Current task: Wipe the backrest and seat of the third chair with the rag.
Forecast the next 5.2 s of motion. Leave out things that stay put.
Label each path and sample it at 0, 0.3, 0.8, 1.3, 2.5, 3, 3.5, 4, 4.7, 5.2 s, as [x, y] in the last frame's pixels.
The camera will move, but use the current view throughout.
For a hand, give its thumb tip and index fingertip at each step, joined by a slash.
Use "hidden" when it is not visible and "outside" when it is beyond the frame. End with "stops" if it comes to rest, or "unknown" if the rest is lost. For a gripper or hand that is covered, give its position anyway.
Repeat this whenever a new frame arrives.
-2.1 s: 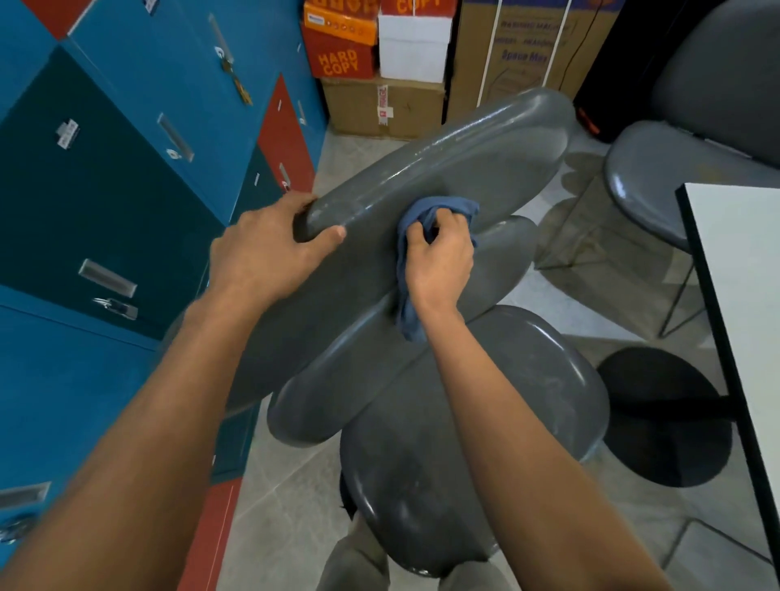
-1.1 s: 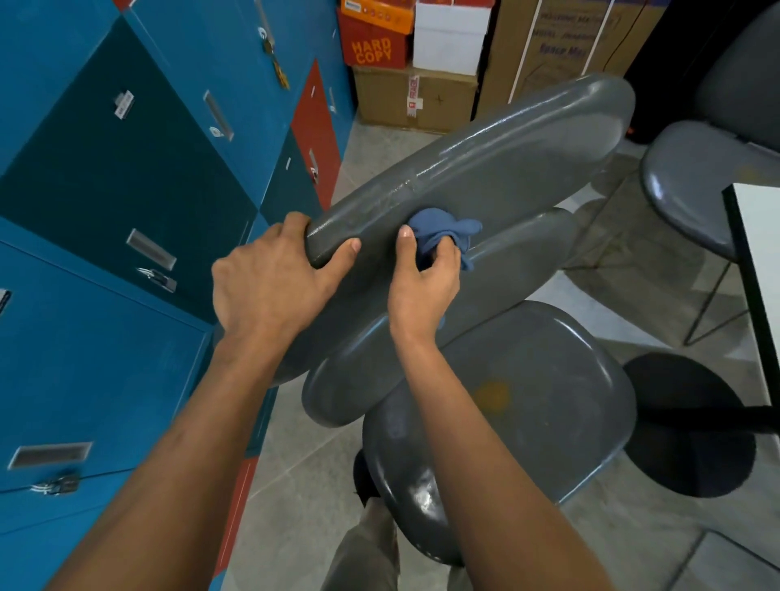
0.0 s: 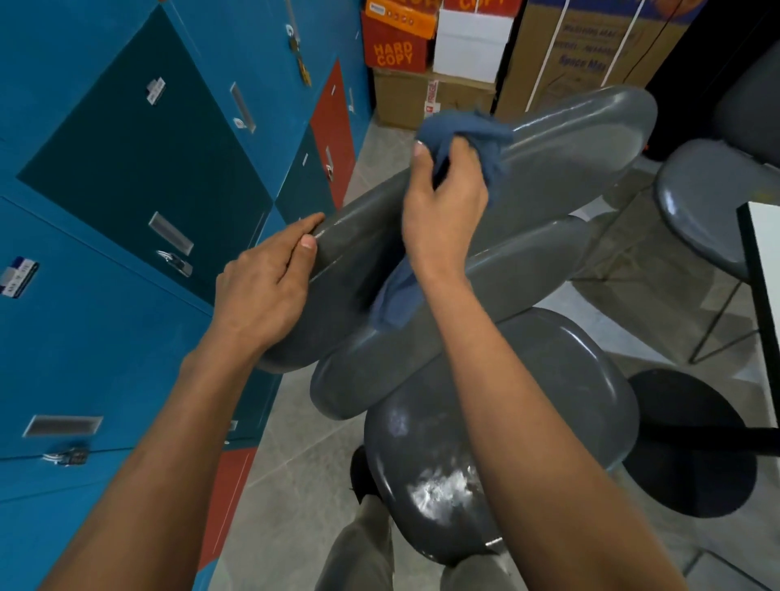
blue rag: [461, 140] [388, 197] [357, 244] [318, 276] [336, 343] [327, 359] [343, 362] [365, 431] [512, 485] [515, 512]
left hand: [306, 234]/[319, 210] [305, 238]/[317, 230] [266, 238]/[296, 223] [235, 267]/[276, 256] [230, 280]/[276, 269] [229, 285]/[274, 275] [224, 285]/[270, 277] [295, 408]/[286, 383] [506, 515]/[510, 502] [479, 513]/[478, 501]
right hand: [420, 154]/[426, 169] [357, 238]/[360, 234] [335, 283]/[337, 288] [294, 312]/[301, 323] [353, 303]/[351, 303] [355, 320]/[362, 303] [363, 322]/[355, 318] [366, 393]/[345, 389] [515, 452]/[490, 445] [535, 458]/[537, 478]

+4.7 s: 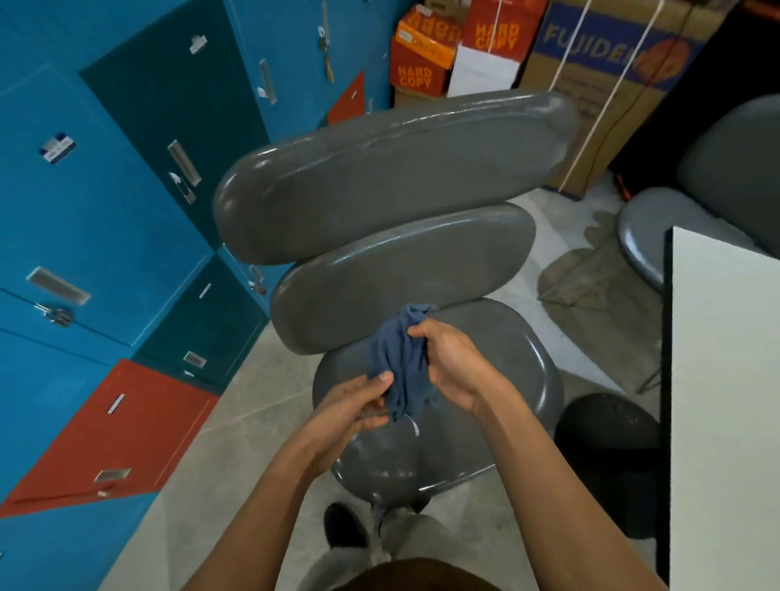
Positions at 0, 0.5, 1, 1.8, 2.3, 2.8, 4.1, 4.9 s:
blue rag: [403, 362] [404, 387] [446, 388] [448, 365] [406, 345] [392, 316] [385, 252] [411, 243]
left hand: [390, 374]/[400, 377] [372, 376]/[375, 372] [412, 380]/[396, 367] [434, 385]/[418, 366] [382, 349]/[382, 340] [377, 314]/[373, 305] [387, 261]/[389, 238] [407, 254]/[422, 229]
right hand: [409, 332]/[394, 333] [431, 357]/[428, 368] [462, 372]/[460, 374] [482, 336]/[470, 315] [416, 355]/[410, 332] [397, 308]/[390, 303] [443, 230]/[439, 226] [455, 249]/[454, 216]

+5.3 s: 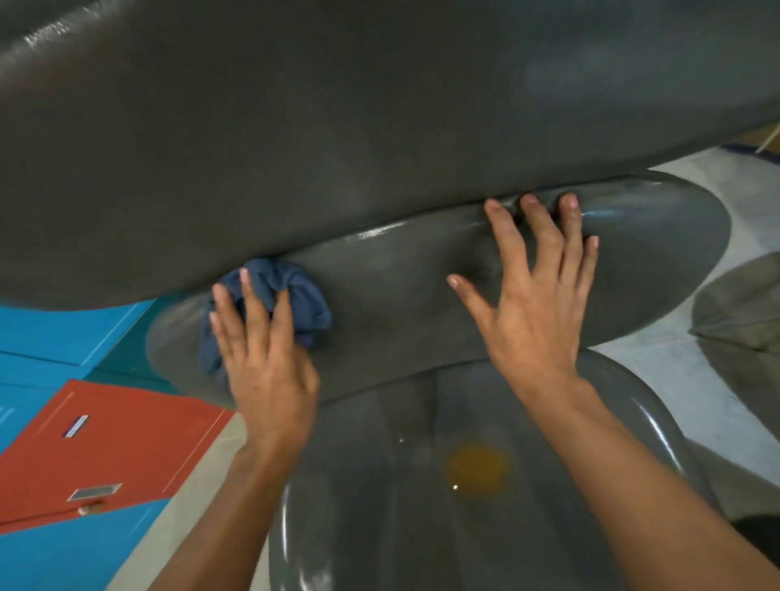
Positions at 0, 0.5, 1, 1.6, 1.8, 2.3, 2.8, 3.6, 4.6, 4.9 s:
blue rag: [271, 311] [214, 320] [235, 366] [322, 339] [362, 293] [394, 321] [608, 219] [597, 284] [568, 347] [489, 363]
left hand: [282, 343]/[278, 286] [231, 359]/[233, 300] [257, 375]/[254, 341] [325, 363]/[361, 318] [365, 308]/[398, 270] [384, 350]/[428, 309] [590, 260]/[686, 203] [583, 318]/[659, 280] [566, 371]/[599, 356] [463, 381]/[516, 369]
right hand: [457, 274]/[501, 202] [449, 276]/[504, 205] [424, 285]/[502, 207] [472, 339]/[496, 290] [500, 345]/[503, 298] [544, 360]/[548, 300] [631, 319]/[696, 247] [701, 301]/[733, 229] [745, 277]/[723, 257] [724, 280]/[737, 241]

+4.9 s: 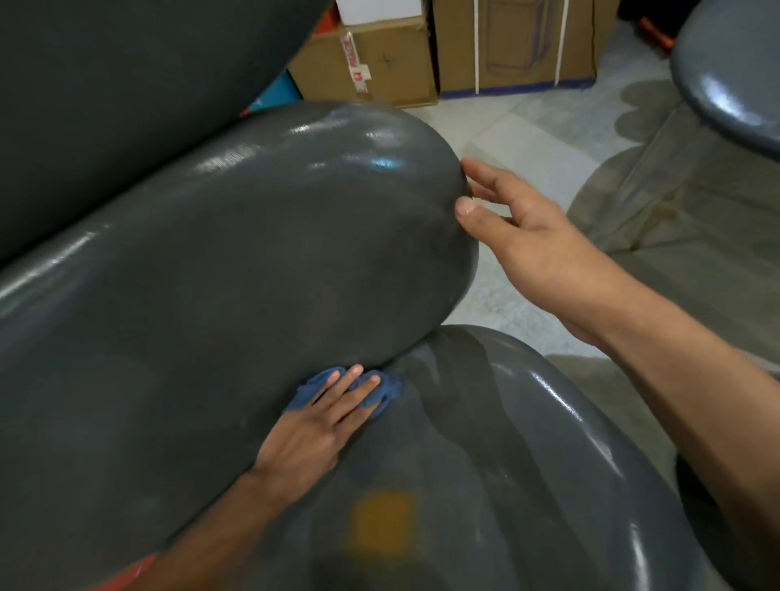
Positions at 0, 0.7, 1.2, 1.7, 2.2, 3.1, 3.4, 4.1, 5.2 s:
blue rag: [345, 390] [426, 166] [225, 191] [218, 310] [156, 581] [255, 519] [340, 425] [473, 370] [311, 446]
left hand: [325, 426]/[376, 383] [432, 191]/[443, 167] [203, 210]/[254, 174] [239, 346]/[270, 330] outside/[160, 552] [272, 527]/[267, 489] [353, 439]/[352, 400] [473, 413]/[493, 355] [340, 476]/[335, 413]
right hand: [464, 197]/[466, 151] [468, 225]/[453, 162] [408, 267]/[460, 170] [397, 282]/[434, 180] [332, 447]/[328, 369] [432, 470]/[430, 422] [500, 486]/[499, 429] [566, 571]/[559, 494] [534, 577]/[538, 499]

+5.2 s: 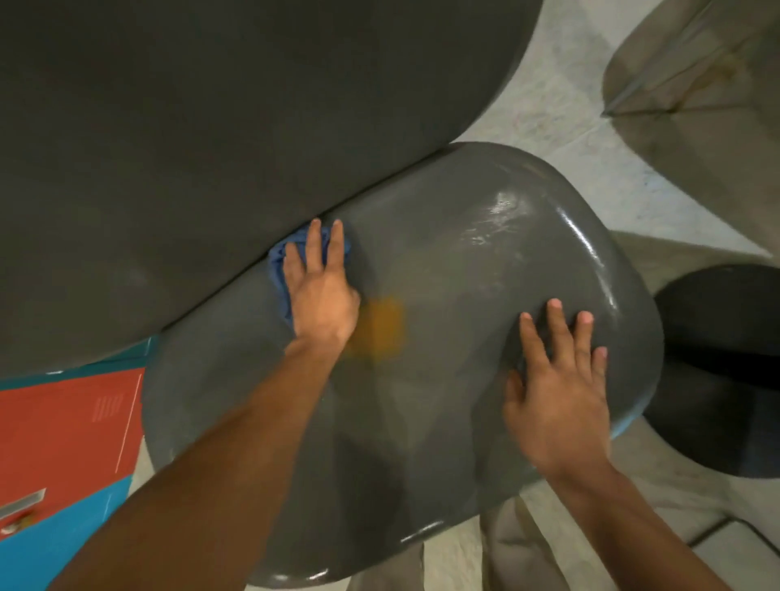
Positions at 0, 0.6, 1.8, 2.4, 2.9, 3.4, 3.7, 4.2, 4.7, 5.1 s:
blue rag: [307, 258] [525, 207] [369, 254] [369, 296] [442, 432] [431, 249] [497, 368] [343, 276] [475, 448] [299, 383]
left hand: [336, 289]/[333, 230] [519, 251]/[562, 177] [356, 273]/[350, 235] [391, 316]/[356, 294] [422, 466]/[437, 410] [438, 276]/[422, 229] [481, 404]/[497, 355] [351, 295]/[329, 260] [462, 487]/[472, 430] [312, 401]/[285, 370]
right hand: [511, 375]/[530, 315] [568, 397]/[587, 344] [573, 341]/[605, 303] [564, 344]/[602, 305] [578, 337]/[602, 306] [584, 331]/[603, 303] [581, 327]/[602, 304] [575, 337]/[593, 309] [551, 352]/[585, 314] [454, 420]/[474, 365]

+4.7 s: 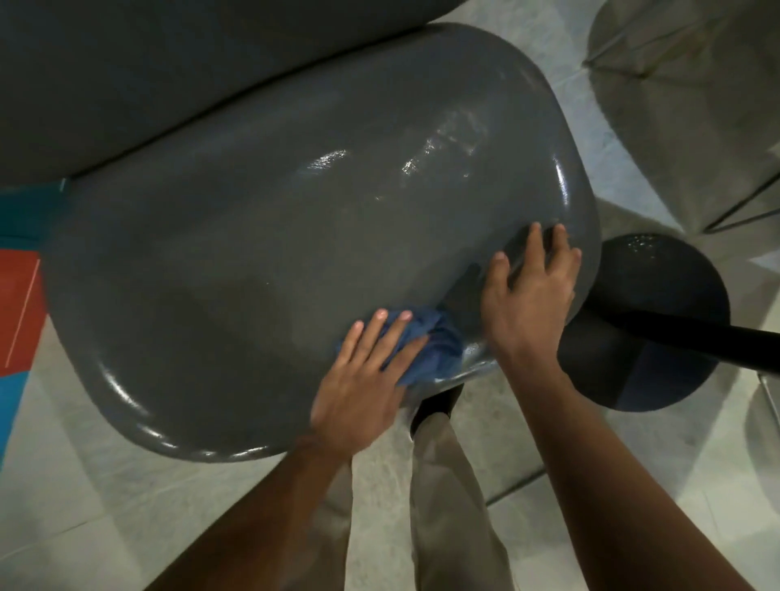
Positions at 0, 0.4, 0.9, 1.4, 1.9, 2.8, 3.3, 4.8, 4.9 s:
blue rag: [414, 345] [240, 263] [235, 343] [315, 231] [159, 291] [292, 358] [434, 297] [545, 240] [508, 257]
left hand: [397, 379]/[415, 328] [253, 283]/[225, 248] [224, 364]/[218, 314] [315, 261]/[320, 210] [151, 325]/[135, 277] [289, 391]/[298, 346] [428, 333]/[440, 280] [520, 268]/[544, 219] [479, 279]/[504, 233]
right hand: [503, 253]/[540, 224] [400, 315]/[427, 266] [361, 309]/[390, 252] [320, 319]/[367, 252] [324, 320]/[366, 253] [380, 309]/[394, 244] [470, 316]/[503, 252] [605, 264]/[615, 233] [602, 265]/[614, 232]

